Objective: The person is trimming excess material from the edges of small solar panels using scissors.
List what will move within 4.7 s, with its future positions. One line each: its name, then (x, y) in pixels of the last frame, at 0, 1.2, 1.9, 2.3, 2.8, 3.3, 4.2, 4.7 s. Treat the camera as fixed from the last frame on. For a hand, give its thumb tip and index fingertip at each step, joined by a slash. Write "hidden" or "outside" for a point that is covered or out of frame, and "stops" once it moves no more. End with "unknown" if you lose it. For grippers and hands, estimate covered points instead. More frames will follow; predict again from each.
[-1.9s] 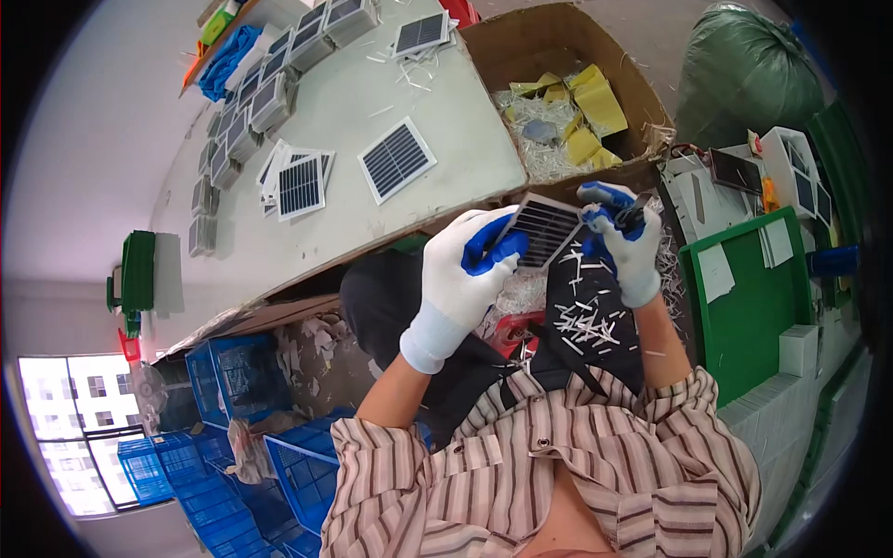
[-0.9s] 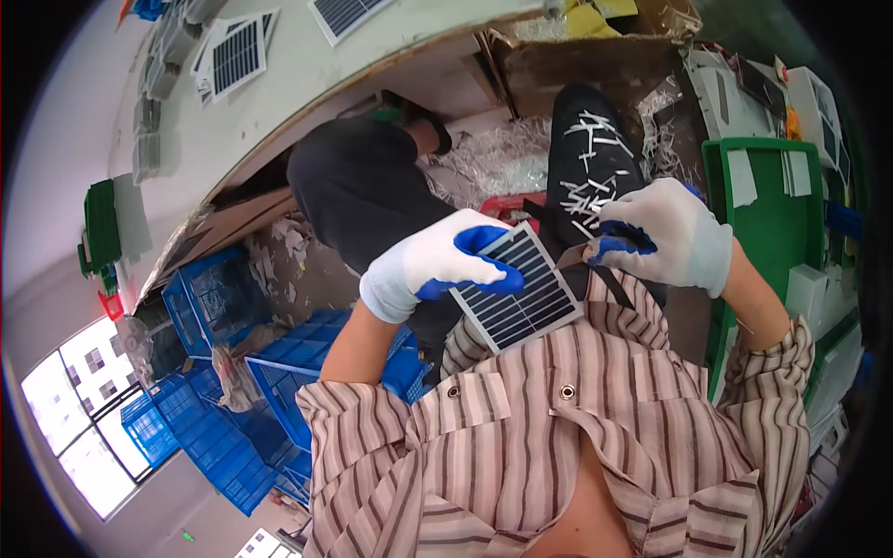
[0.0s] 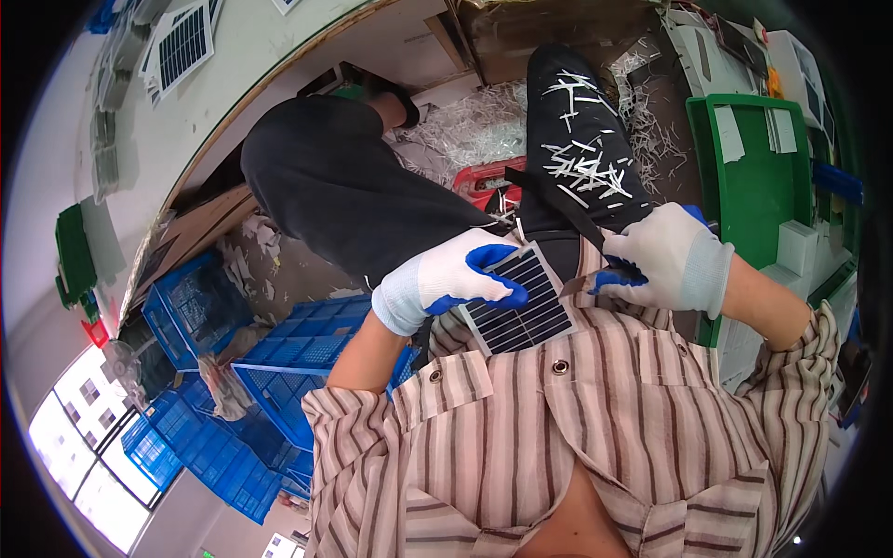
small white-edged solar panel: (513, 301) (525, 163) (725, 143) hidden hidden hidden hidden hidden
small white-edged solar panel: (286, 4) (286, 4) (286, 4) (286, 4) outside outside outside outside
dark-handled trimming knife: (593, 279) (653, 168) (762, 142) (759, 120) (565, 18) (539, 25) (536, 3) outside
left hand: (518, 303)/(536, 272) (506, 167)/(503, 117) (570, 162)/(587, 181) (423, 62)/outside outside outside outside outside
right hand: (609, 288)/(619, 254) (634, 176)/(637, 130) (745, 149)/(750, 149) (754, 124)/(747, 118) (531, 41)/(541, 37) (499, 44)/(486, 32) outside (495, 4)/(492, 12)

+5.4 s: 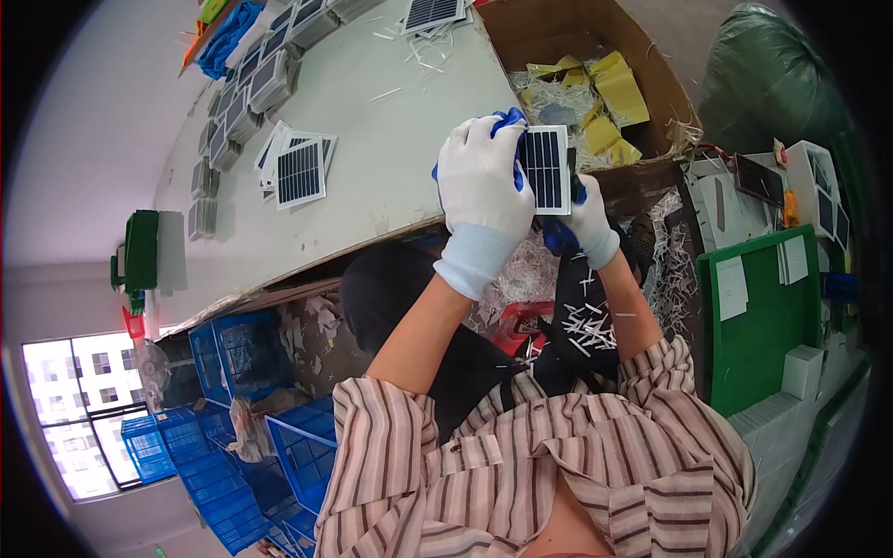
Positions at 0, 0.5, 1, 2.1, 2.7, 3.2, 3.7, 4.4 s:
dark-handled trimming knife: (575, 183) (542, 269) hidden (568, 186) (566, 213) (572, 191) (562, 223) hidden
left hand: (510, 162)/(520, 126) (519, 159)/(519, 120) (531, 168)/(532, 125) (518, 167)/(524, 130) (527, 153)/(527, 118) (522, 164)/(507, 119) (517, 162)/(524, 127) (524, 167)/(531, 128)
right hand: (543, 197)/(539, 197) (522, 284)/(520, 268) (517, 148)/(512, 134) (541, 203)/(543, 201) (533, 202)/(545, 185) (539, 196)/(538, 182) (525, 249)/(521, 240) (506, 147)/(514, 137)

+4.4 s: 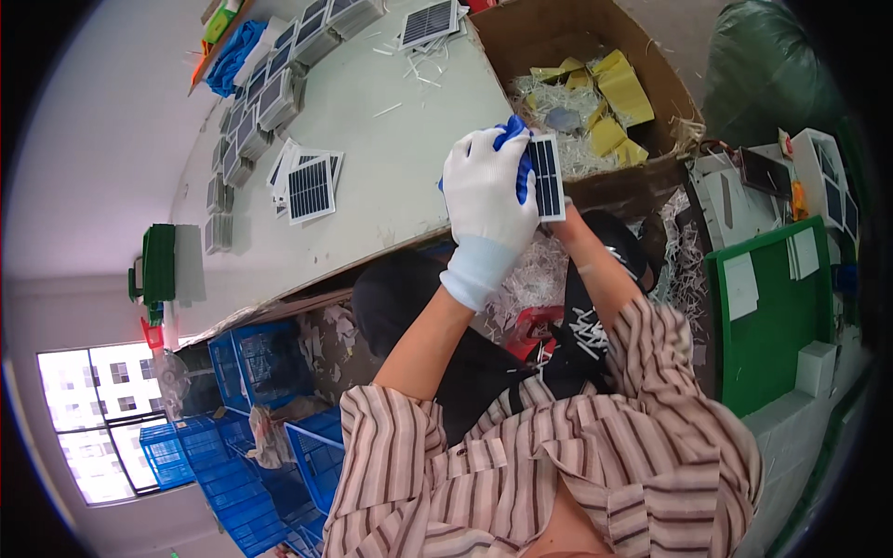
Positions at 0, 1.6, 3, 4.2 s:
small white-edged solar panel: (539, 179) (508, 302) (516, 325) (525, 331)
dark-handled trimming knife: hidden (574, 282) (606, 240) (623, 235)
left hand: (514, 178)/(518, 139) (496, 297)/(522, 260) (505, 306)/(512, 272) (514, 311)/(514, 276)
right hand: (501, 157)/(508, 146) (576, 291)/(570, 256) (578, 267)/(574, 258) (591, 266)/(585, 255)

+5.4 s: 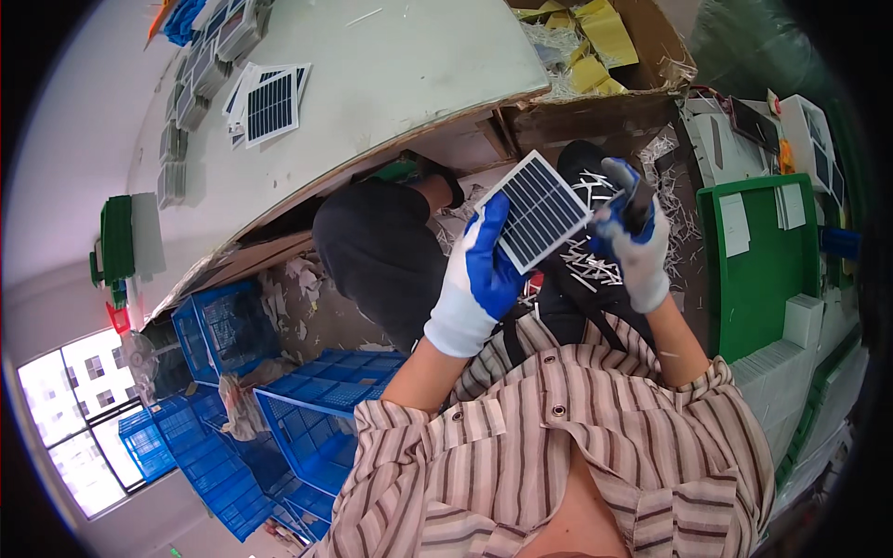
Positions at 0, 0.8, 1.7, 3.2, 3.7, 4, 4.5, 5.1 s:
small white-edged solar panel: (533, 212) (645, 260) hidden hidden hidden hidden hidden hidden
small white-edged solar panel: (271, 107) (271, 107) (271, 107) (271, 107) (491, 77) (501, 75) (497, 71) (527, 84)
dark-handled trimming knife: (639, 204) (682, 244) (652, 278) (592, 122) (593, 105) (563, 77) (587, 90) (571, 96)
left hand: (502, 208)/(521, 190) (620, 227)/(640, 236) (503, 194)/(501, 148) (327, 83)/(326, 35) (496, 78)/(484, 32) (498, 69)/(487, 24) (495, 66)/(482, 22) (516, 73)/(510, 33)
right hand: (592, 219)/(608, 164) (673, 252)/(674, 222) (663, 243)/(650, 243) (606, 168)/(592, 148) (583, 132)/(574, 120) (552, 104)/(538, 96) (580, 117)/(556, 100) (539, 107)/(537, 106)

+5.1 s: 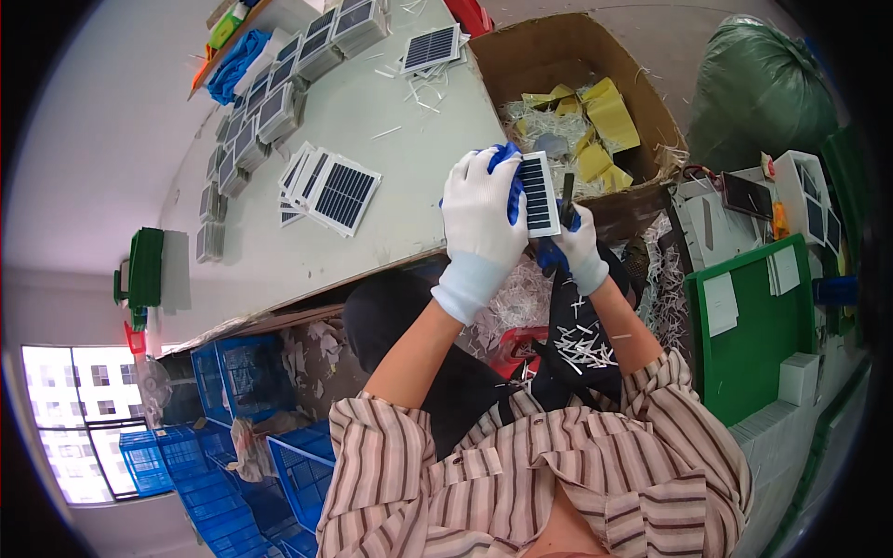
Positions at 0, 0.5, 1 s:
dark-handled trimming knife: (568, 204) (574, 222) (562, 188)
left hand: (515, 195)/(511, 158) (514, 188)/(512, 152) (506, 193)/(494, 151)
right hand: (539, 215)/(539, 214) (532, 248)/(546, 221) (534, 210)/(530, 203)

